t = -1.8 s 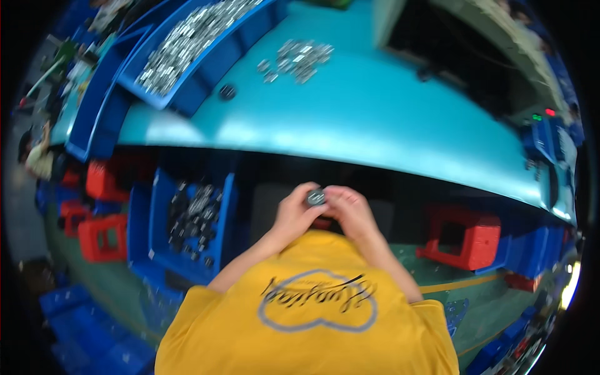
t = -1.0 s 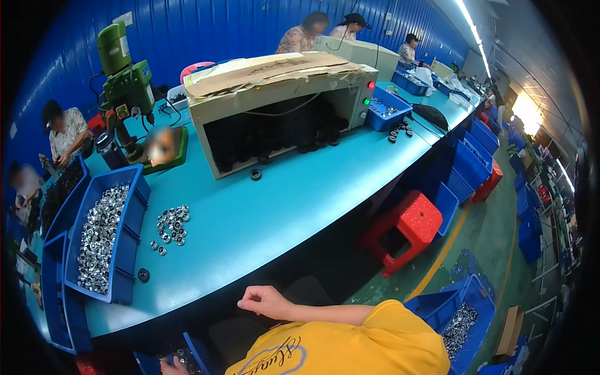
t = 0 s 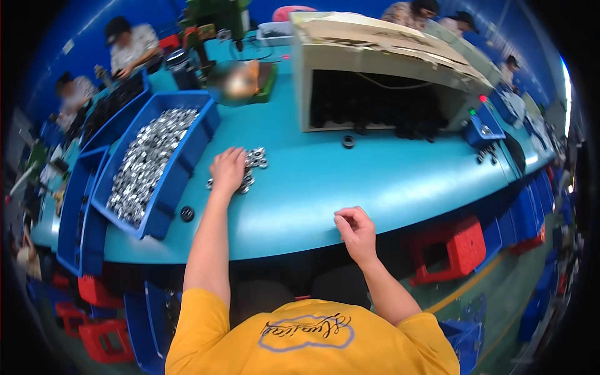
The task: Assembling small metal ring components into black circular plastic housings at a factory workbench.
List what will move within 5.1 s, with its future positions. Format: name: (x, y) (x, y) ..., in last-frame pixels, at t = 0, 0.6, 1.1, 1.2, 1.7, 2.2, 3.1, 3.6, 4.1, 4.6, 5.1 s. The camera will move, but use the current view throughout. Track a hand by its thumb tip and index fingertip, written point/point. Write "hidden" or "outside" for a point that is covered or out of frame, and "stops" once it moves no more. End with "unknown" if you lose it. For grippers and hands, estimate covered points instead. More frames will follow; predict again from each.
black circular housing: (348, 142) (346, 137) (293, 168) (296, 169) (293, 177) (293, 175) (290, 174) (291, 174) (294, 174) stops
left hand: (241, 157)/(238, 151) (249, 165)/(245, 158) (288, 177)/(287, 167) (287, 179)/(286, 170) (288, 184)/(289, 183) (291, 181)/(291, 181) (288, 176)/(292, 179) (293, 179)/(292, 178) (297, 183)/(294, 182) (290, 177)/(290, 180) (298, 185)/(295, 180)
right hand: (336, 219)/(335, 216) (339, 148)/(344, 143) (292, 170)/(291, 177) (295, 171)/(294, 179) (294, 175)/(293, 181) (295, 180)/(297, 181) (293, 181)/(295, 181) (294, 179)/(297, 181) (299, 174)/(297, 180) (292, 182)/(297, 182) (299, 176)/(300, 180)

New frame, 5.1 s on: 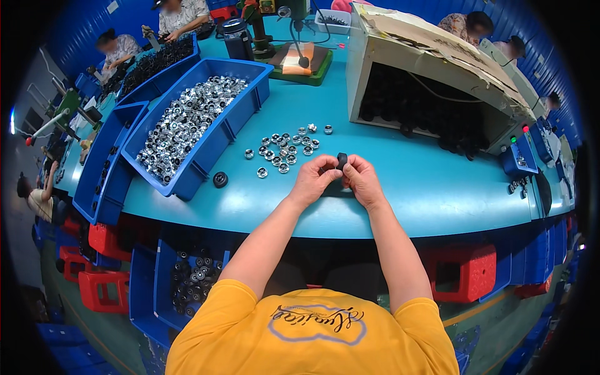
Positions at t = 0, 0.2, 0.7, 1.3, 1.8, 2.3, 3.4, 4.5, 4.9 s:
black circular housing: (341, 161) (340, 162) (335, 159) (338, 161) (340, 160) (343, 162) (309, 147) (314, 151) (309, 154)
left hand: (340, 173)/(338, 168) (338, 172)/(337, 169) (332, 165)/(331, 165) (338, 171)/(335, 168) (337, 169)/(336, 165) (334, 166)/(335, 158) (302, 144)/(307, 144) (316, 148)/(317, 143) (314, 152)/(313, 146)
right hand: (344, 164)/(343, 169) (342, 166)/(341, 167) (335, 172)/(338, 168) (340, 166)/(341, 170) (339, 167)/(343, 169) (342, 167)/(340, 171) (317, 153)/(320, 136) (314, 166)/(317, 142) (314, 170)/(313, 146)

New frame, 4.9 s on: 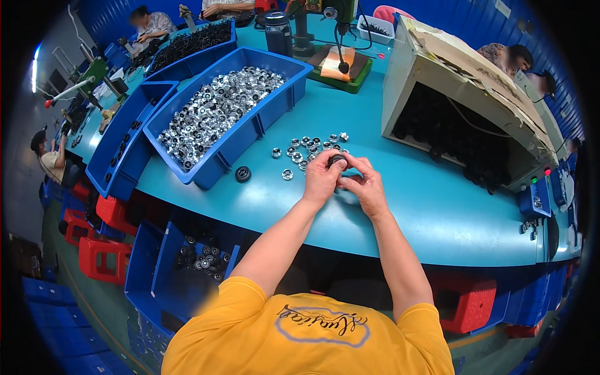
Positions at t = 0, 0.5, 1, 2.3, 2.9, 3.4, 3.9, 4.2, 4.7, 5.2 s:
black circular housing: (337, 163) (345, 163) (352, 164) (349, 171) (347, 164) (351, 162) (351, 162) (304, 182) (196, 266) hidden
black circular housing: (435, 153) (435, 153) (435, 153) (435, 153) (435, 153) (435, 153) (435, 153) (434, 152) (433, 152) (364, 168)
small metal ring hub: (338, 164) (345, 163) (353, 164) hidden (348, 164) (351, 161) (351, 161) (308, 181) hidden hidden
left hand: (343, 162)/(343, 156) (347, 163)/(350, 154) (352, 174)/(355, 154) (352, 175)/(356, 155) (351, 169)/(353, 154) (356, 176)/(354, 152) (354, 175)/(353, 154) (311, 193)/(307, 172) (202, 268)/(195, 254) (354, 180)/(358, 169)
right hand: (341, 181)/(343, 156) (347, 168)/(349, 157) (353, 164)/(355, 159) (354, 166)/(353, 163) (356, 167)/(352, 158) (360, 164)/(353, 156) (361, 164)/(356, 157) (420, 158)/(419, 156) (426, 157)/(429, 154) (361, 175)/(362, 178)

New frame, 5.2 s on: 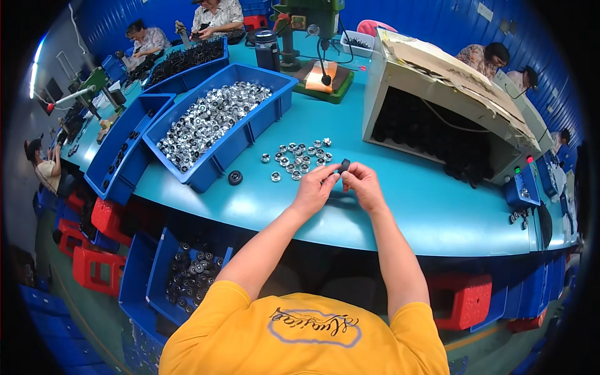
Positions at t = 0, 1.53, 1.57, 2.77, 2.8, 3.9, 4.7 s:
black circular housing: (344, 167) (308, 160) (308, 161) (324, 168) (324, 168) (321, 170) (334, 174)
small metal ring hub: (327, 142) (326, 142) (325, 142) (326, 169) (326, 169) hidden hidden
left hand: (336, 178)/(339, 168) (315, 166)/(313, 166) (315, 166)/(313, 167) (318, 164)/(328, 163) (319, 165)/(328, 164) (331, 173)/(332, 162) (332, 180)/(335, 163)
right hand: (342, 174)/(344, 177) (335, 156)/(334, 150) (334, 153)/(333, 146) (324, 178)/(330, 170) (324, 178)/(330, 170) (330, 172)/(331, 161) (332, 177)/(334, 170)

